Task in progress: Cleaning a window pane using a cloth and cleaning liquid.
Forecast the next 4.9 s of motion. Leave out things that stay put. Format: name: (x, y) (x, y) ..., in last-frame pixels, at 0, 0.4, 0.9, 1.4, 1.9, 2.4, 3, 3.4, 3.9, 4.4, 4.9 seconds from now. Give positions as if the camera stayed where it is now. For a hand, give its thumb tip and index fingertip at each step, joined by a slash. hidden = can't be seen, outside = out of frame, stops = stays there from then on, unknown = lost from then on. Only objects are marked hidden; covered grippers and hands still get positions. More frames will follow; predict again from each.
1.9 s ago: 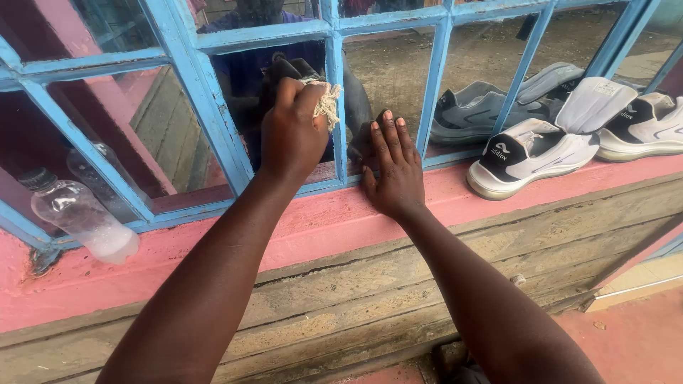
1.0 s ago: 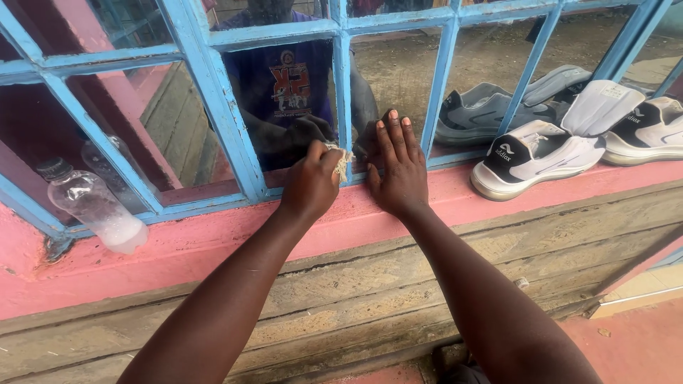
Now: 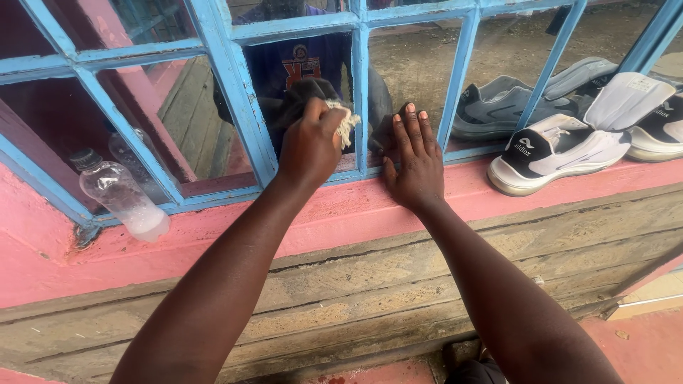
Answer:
frayed off-white cleaning cloth: (344, 122) (339, 132) (313, 97) (293, 65) (299, 147) (291, 133) (350, 164) (340, 127) (341, 100) (343, 75) (338, 49)
left hand: (336, 132)/(343, 111) (332, 146)/(338, 126) (306, 114)/(305, 89) (278, 79)/(279, 56) (289, 159)/(288, 141) (282, 144)/(279, 123) (345, 175)/(347, 159) (332, 138)/(331, 113) (329, 111)/(336, 87) (331, 87)/(337, 59) (328, 59)/(331, 28)

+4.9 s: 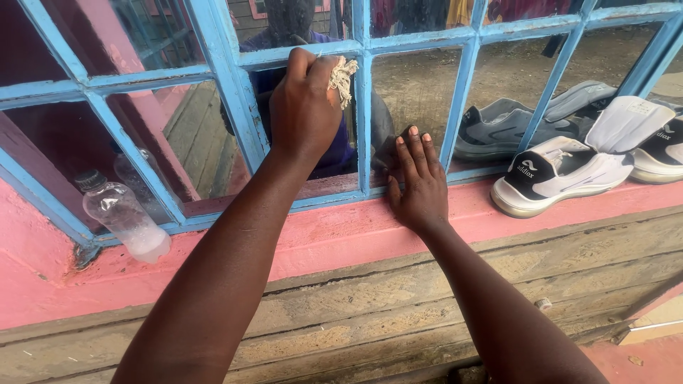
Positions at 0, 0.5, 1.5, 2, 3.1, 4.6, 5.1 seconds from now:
frayed off-white cleaning cloth: (340, 78) (277, 94) (300, 188) (305, 198) (320, 153) (287, 195) (310, 187)
left hand: (331, 86)/(333, 58) (269, 112)/(263, 83) (294, 196)/(290, 180) (304, 210)/(303, 188) (240, 215)/(235, 195) (242, 218)/(237, 205) (252, 223)/(230, 176)
right hand: (393, 177)/(400, 138) (394, 177)/(403, 136) (395, 178)/(403, 137) (305, 212)/(310, 192) (329, 158)/(331, 149) (287, 208)/(288, 201) (313, 198)/(308, 189)

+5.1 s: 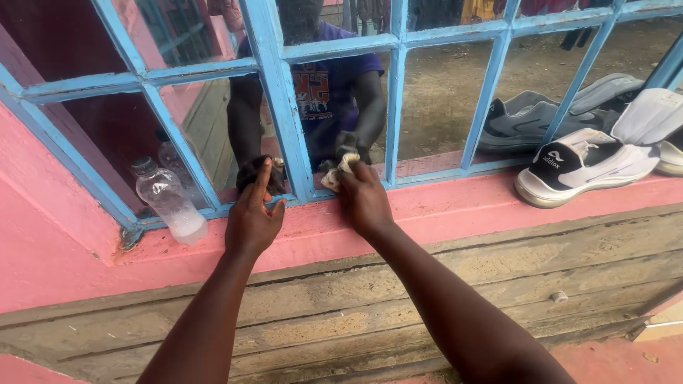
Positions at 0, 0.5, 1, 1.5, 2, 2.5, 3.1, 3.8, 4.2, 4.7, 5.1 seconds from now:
frayed off-white cleaning cloth: (339, 172) (337, 157) (319, 180) (336, 168) (327, 179) (371, 168) (361, 164) (324, 173) (318, 164) (315, 181) (314, 167)
right hand: (342, 183)/(338, 174) (334, 170)/(333, 162) (319, 192)/(317, 181) (337, 180)/(336, 173) (333, 189)/(329, 179) (375, 184)/(373, 172) (367, 168)/(368, 158) (329, 178)/(331, 170) (320, 170)/(323, 164) (317, 186)/(318, 180) (318, 174)/(320, 169)

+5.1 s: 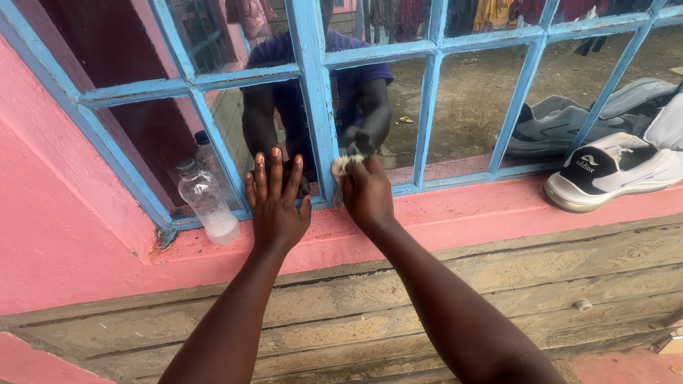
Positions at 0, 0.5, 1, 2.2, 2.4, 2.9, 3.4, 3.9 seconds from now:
frayed off-white cleaning cloth: (344, 167) (393, 171) (384, 175) (361, 178) (367, 150) (363, 143) (362, 140) (356, 129)
right hand: (348, 174)/(349, 169) (401, 174)/(403, 171) (392, 178)/(395, 172) (368, 186)/(366, 175) (370, 163)/(370, 150) (368, 155)/(367, 146) (368, 151)/(366, 138) (361, 139)/(363, 128)

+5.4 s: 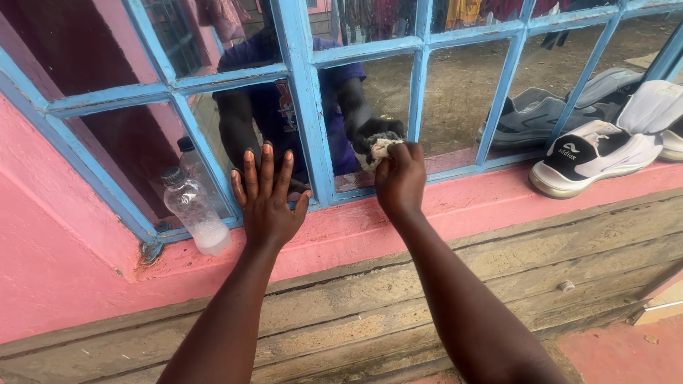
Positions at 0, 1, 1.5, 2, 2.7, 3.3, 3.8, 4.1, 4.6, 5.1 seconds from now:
frayed off-white cleaning cloth: (382, 149) (393, 151) (333, 176) (420, 169) (434, 167) (428, 165) (450, 158) (465, 140) (486, 139) (479, 156)
left hand: (307, 191)/(289, 154) (307, 191)/(292, 154) (302, 191)/(287, 152) (307, 191)/(291, 151) (353, 186)/(337, 145) (348, 186)/(330, 147) stops
right hand: (388, 160)/(389, 152) (394, 157)/(398, 154) (339, 183)/(342, 174) (424, 172)/(429, 159) (440, 175)/(441, 168) (434, 175)/(432, 167) (460, 163)/(461, 160) (468, 150)/(470, 143) (493, 145)/(496, 137) (467, 170)/(486, 160)

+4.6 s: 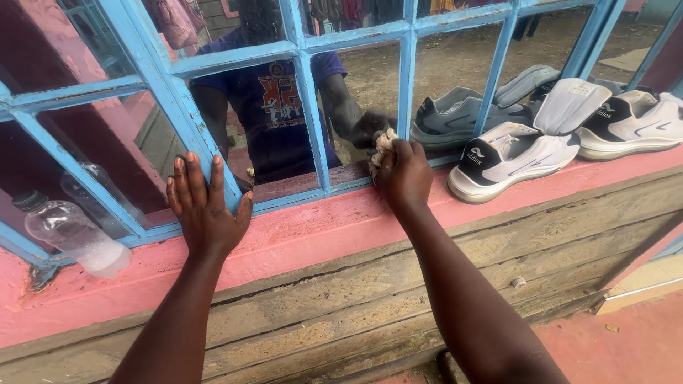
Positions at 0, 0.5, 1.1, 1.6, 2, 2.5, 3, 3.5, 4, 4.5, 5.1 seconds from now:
frayed off-white cleaning cloth: (383, 145) (381, 161) (361, 166) (338, 173) (368, 160) (331, 138) (324, 129) (329, 136) (371, 138) (382, 124) (378, 128)
right hand: (390, 150)/(394, 143) (368, 176)/(389, 165) (362, 173)/(361, 175) (338, 184)/(341, 184) (371, 171)/(373, 164) (331, 152)/(336, 141) (329, 143)/(332, 128) (333, 149)/(334, 135) (376, 151)/(380, 142) (384, 136)/(388, 128) (378, 141)/(382, 135)

